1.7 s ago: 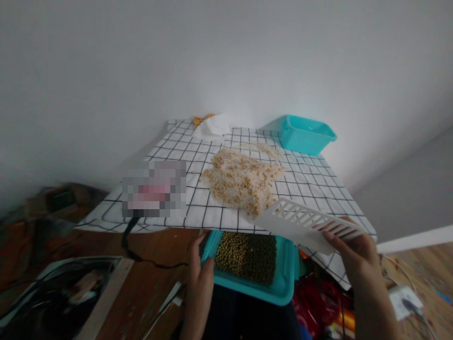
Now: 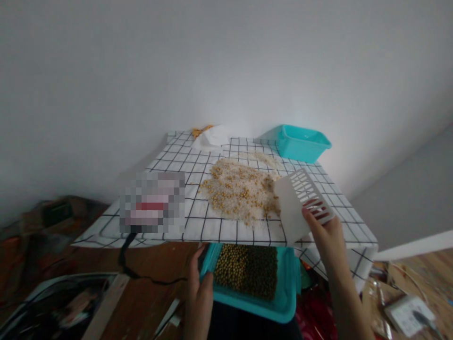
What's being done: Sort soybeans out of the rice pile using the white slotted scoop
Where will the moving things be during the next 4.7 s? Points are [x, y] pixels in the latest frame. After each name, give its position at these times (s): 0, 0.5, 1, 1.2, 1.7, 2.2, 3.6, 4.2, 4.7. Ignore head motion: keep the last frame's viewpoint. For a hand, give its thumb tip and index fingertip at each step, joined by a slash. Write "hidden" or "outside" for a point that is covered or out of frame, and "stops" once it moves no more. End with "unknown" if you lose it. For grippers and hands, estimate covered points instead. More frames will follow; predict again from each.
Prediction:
white slotted scoop: [300, 204] [289, 205] [306, 214] [313, 222] [309, 230] [310, 232] [309, 223] [297, 201] [288, 186]
right hand: [304, 209]/[304, 210] [291, 210]/[291, 213] [317, 223]/[316, 219] [324, 231]/[321, 228] [321, 236]/[318, 232] [322, 239]/[317, 233] [321, 230]/[319, 225] unknown

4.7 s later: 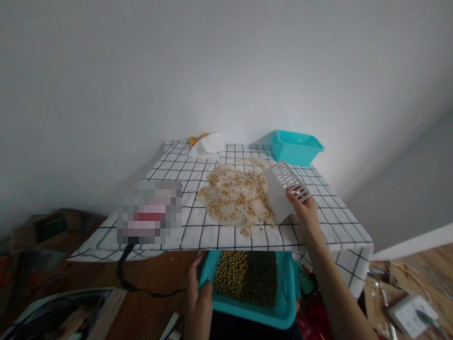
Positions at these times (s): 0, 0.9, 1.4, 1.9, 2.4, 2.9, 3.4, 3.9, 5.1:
white slotted scoop: [285, 190] [287, 178] [288, 173] [277, 177] [295, 162] [267, 162] [356, 202] hidden [330, 260]
teal tray of yellow and green beans: [248, 284] [249, 285] [248, 284] [248, 285] [248, 284] [247, 283] [248, 284] [263, 281] [251, 290]
left hand: [205, 274]/[203, 255] [205, 274]/[203, 256] [204, 275]/[202, 257] [205, 272]/[200, 257] [203, 274]/[201, 258] [203, 272]/[201, 258] [204, 272]/[200, 257] [223, 274]/[219, 254] [210, 282]/[202, 264]

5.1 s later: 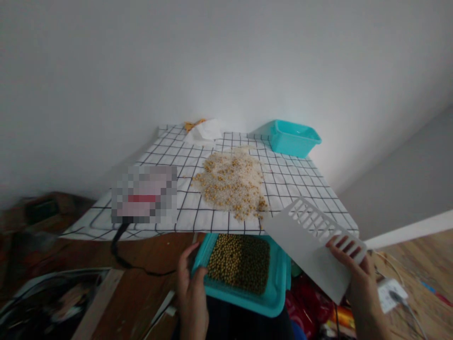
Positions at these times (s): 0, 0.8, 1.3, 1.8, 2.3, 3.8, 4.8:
white slotted scoop: [317, 245] [293, 229] [289, 230] [288, 230] [291, 225] [279, 203] [310, 234]
left hand: [203, 262]/[195, 246] [196, 265]/[188, 252] [193, 269]/[186, 255] [192, 271]/[186, 255] [191, 271]/[186, 255] [191, 268]/[184, 256] [194, 265]/[187, 252]
right hand: [330, 248]/[333, 244] [305, 229]/[305, 227] [299, 230]/[303, 229] [298, 230]/[301, 229] [301, 225]/[304, 222] [284, 204]/[281, 204] [320, 235]/[323, 230]

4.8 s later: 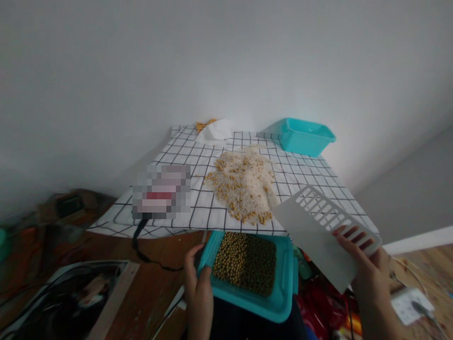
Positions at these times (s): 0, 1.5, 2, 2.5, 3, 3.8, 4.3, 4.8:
white slotted scoop: [326, 235] [312, 239] [310, 235] [300, 231] [296, 226] [295, 232] [294, 228] [294, 229]
right hand: [337, 237]/[340, 231] [324, 242]/[323, 242] [322, 237]/[322, 236] [311, 233]/[311, 232] [305, 227]/[304, 227] [306, 233]/[308, 234] [303, 228]/[303, 228] unknown

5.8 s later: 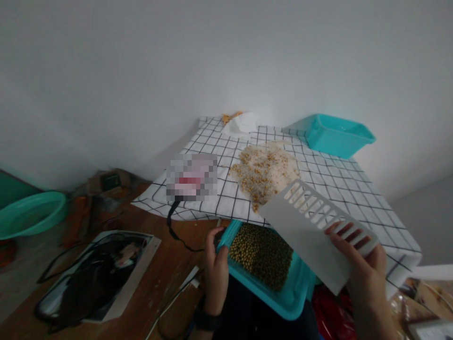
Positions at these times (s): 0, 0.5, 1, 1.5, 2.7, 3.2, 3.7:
white slotted scoop: [320, 230] [314, 228] [317, 224] [310, 219] [301, 215] [301, 220] [302, 220]
right hand: [330, 234]/[328, 232] [326, 232]/[325, 230] [327, 229]/[328, 225] [320, 224]/[322, 222] [311, 220]/[308, 219] [313, 226]/[312, 228] [313, 224]/[313, 222]

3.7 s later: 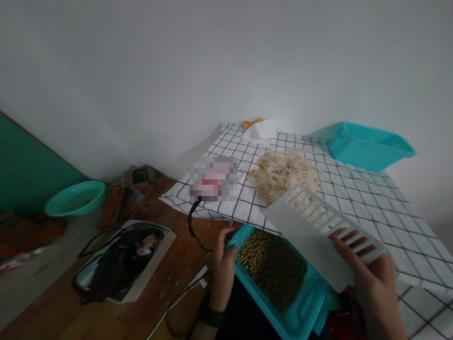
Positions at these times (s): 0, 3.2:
white slotted scoop: [323, 234] [318, 184]
teal tray of yellow and green beans: [278, 278] [288, 274]
left hand: [234, 245]/[233, 231] [253, 233]/[252, 233]
right hand: [336, 240]/[336, 238] [331, 182]/[332, 180]

